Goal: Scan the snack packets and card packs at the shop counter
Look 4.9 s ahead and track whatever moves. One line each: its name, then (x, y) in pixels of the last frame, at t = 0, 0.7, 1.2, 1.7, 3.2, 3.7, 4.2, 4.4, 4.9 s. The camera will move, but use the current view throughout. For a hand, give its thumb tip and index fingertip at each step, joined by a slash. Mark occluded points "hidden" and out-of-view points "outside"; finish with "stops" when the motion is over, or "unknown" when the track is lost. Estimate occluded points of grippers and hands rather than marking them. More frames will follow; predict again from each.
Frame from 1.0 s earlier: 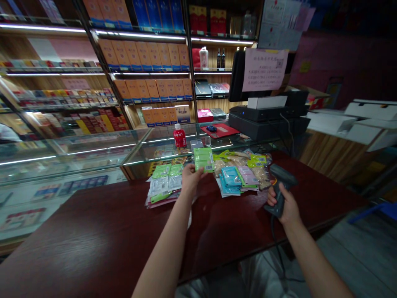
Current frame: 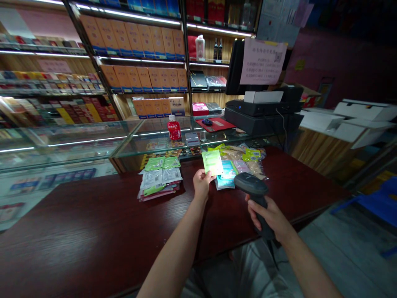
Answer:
black handheld barcode scanner: (256, 197) (271, 179) (269, 181) (269, 181) (267, 184) (267, 183) (263, 189) (261, 195) (260, 197)
green snack packet: (213, 162) (215, 163) (222, 164) (224, 164) (225, 166) (225, 166) (225, 166) hidden hidden
green snack packet: (155, 163) (155, 163) (155, 163) (155, 163) (158, 156) (212, 157) (214, 162) stops
left hand: (213, 171)/(209, 173) (212, 171)/(210, 174) (221, 172)/(219, 173) (217, 171)/(217, 166) (158, 159)/(153, 160) (215, 167)/(209, 168) (217, 171)/(212, 171) stops
right hand: (248, 201)/(247, 201) (269, 176)/(263, 179) (267, 176)/(262, 179) (266, 176)/(261, 180) (264, 180)/(260, 182) (265, 178)/(260, 181) (257, 190)/(252, 187) (253, 198)/(252, 196) (252, 203)/(252, 201)

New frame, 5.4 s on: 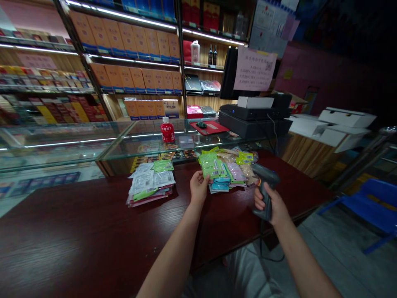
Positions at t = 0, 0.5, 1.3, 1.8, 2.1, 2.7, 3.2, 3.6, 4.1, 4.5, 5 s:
black handheld barcode scanner: (265, 186) (268, 183) (268, 183) (269, 183) (268, 185) (267, 186) (267, 185) (268, 185) (265, 199) (259, 201) (260, 200)
green snack packet: (209, 165) (214, 166) (222, 164) (223, 166) stops
green snack packet: (163, 166) (163, 166) (163, 166) (163, 166) (163, 164) (164, 163) (168, 161) (207, 157) (216, 162) stops
left hand: (211, 175)/(207, 175) (214, 174)/(209, 176) (222, 174)/(219, 170) (218, 173)/(215, 167) (179, 164)/(175, 161) (169, 169)/(156, 165) (161, 162)/(162, 162) (205, 162)/(199, 163) (215, 171)/(211, 172) stops
right hand: (263, 184)/(257, 185) (269, 178)/(263, 180) (268, 177)/(262, 180) (268, 179)/(262, 181) (267, 181)/(261, 183) (266, 181)/(261, 183) (266, 181)/(261, 182) (267, 181)/(261, 183) (258, 202)/(254, 197) (250, 207)/(249, 205) (251, 203)/(250, 204)

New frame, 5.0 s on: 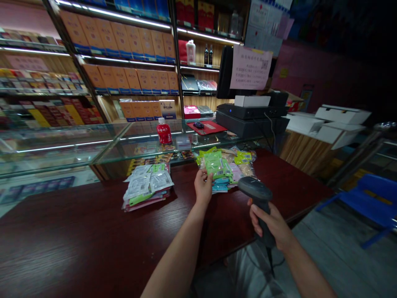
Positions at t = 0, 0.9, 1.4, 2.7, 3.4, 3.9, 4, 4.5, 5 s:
black handheld barcode scanner: (259, 201) (268, 183) (269, 182) (268, 184) (267, 186) (268, 186) (267, 185) (267, 184) (265, 190)
green snack packet: (213, 163) (212, 165) (229, 161) (236, 167) stops
silver-white snack packet: (138, 185) (138, 185) (138, 185) (138, 185) (138, 179) (139, 171) (151, 165) (219, 163) (225, 167)
left hand: (213, 174)/(209, 174) (214, 171)/(209, 172) (233, 165)/(228, 162) (209, 170)/(208, 165) (148, 182)/(135, 182) (146, 174)/(135, 170) (157, 167)/(151, 166) (224, 169)/(216, 164) (226, 173)/(220, 167)
right hand: (250, 204)/(249, 205) (267, 177)/(263, 179) (267, 176)/(263, 180) (266, 179)/(262, 182) (265, 181)/(262, 182) (264, 182)/(261, 182) (264, 181)/(261, 182) (265, 178)/(261, 181) (259, 193)/(255, 190)

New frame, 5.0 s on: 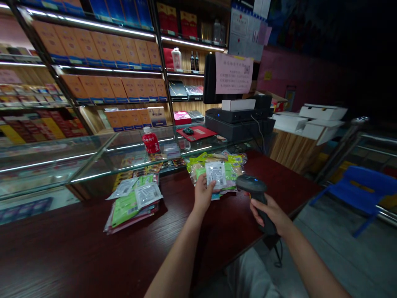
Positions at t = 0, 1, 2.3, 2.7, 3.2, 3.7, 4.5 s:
black handheld barcode scanner: (256, 195) (269, 209) (254, 185) (253, 185) stops
silver-white snack packet: (215, 175) (220, 181) (203, 167) (206, 169) (203, 172) stops
silver-white snack packet: (148, 195) (148, 195) (148, 195) (148, 195) (150, 193) (152, 192) (191, 176)
left hand: (217, 181)/(211, 175) (219, 184)/(218, 177) (201, 168)/(196, 170) (198, 176)/(195, 173) (156, 189)/(144, 190) (156, 191)/(141, 186) (193, 181)/(189, 179)
right hand: (250, 200)/(247, 197) (265, 222)/(264, 218) (251, 179)/(249, 182) (251, 181)/(248, 183) (251, 184)/(247, 185) stops

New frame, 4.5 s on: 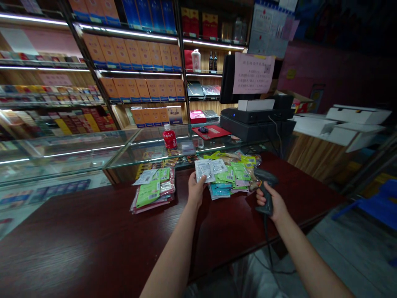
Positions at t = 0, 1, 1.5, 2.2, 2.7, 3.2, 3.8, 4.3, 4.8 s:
black handheld barcode scanner: (265, 188) (255, 198) (262, 188) (266, 189) (266, 189) (266, 189) (267, 193) stops
silver-white snack packet: (204, 171) (212, 176) (210, 174) (222, 167) (233, 167) stops
green snack packet: (148, 193) (148, 193) (148, 193) (148, 193) (148, 193) (148, 193) (148, 193) (152, 193) (175, 182)
left hand: (207, 175)/(202, 173) (209, 177)/(209, 178) (206, 176)/(207, 175) (225, 169)/(220, 169) (229, 170)/(227, 165) (231, 174)/(230, 168) (167, 182)/(165, 177) (159, 191)/(143, 195) (176, 180)/(168, 178)
right hand: (262, 184)/(259, 186) (251, 212)/(254, 209) (260, 186)/(257, 189) (265, 184)/(262, 186) (265, 183)/(260, 186) (264, 184)/(261, 187) (265, 190)/(263, 189) stops

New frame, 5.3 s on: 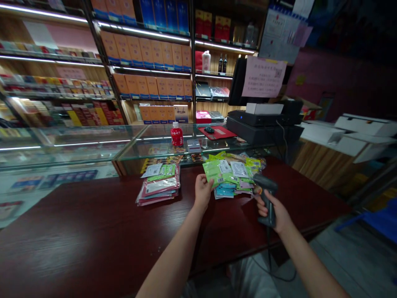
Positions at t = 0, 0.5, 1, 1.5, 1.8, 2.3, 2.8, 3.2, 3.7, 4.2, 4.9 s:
black handheld barcode scanner: (266, 194) (254, 206) (260, 207) (271, 189) (272, 192) (271, 192) (271, 192) (271, 195) stops
green snack packet: (213, 172) (213, 172) (213, 172) (208, 172) (207, 171) (216, 167) (224, 164) stops
silver-white snack packet: (152, 171) (152, 171) (152, 171) (152, 171) (152, 171) (152, 171) (152, 171) (152, 171) (152, 171) (152, 171) (159, 163)
right hand: (263, 192)/(260, 194) (247, 213)/(246, 211) (252, 212)/(251, 211) (269, 187)/(264, 189) (270, 186)/(267, 188) (268, 186)/(266, 188) (269, 187)/(265, 188) (269, 190)/(266, 190) stops

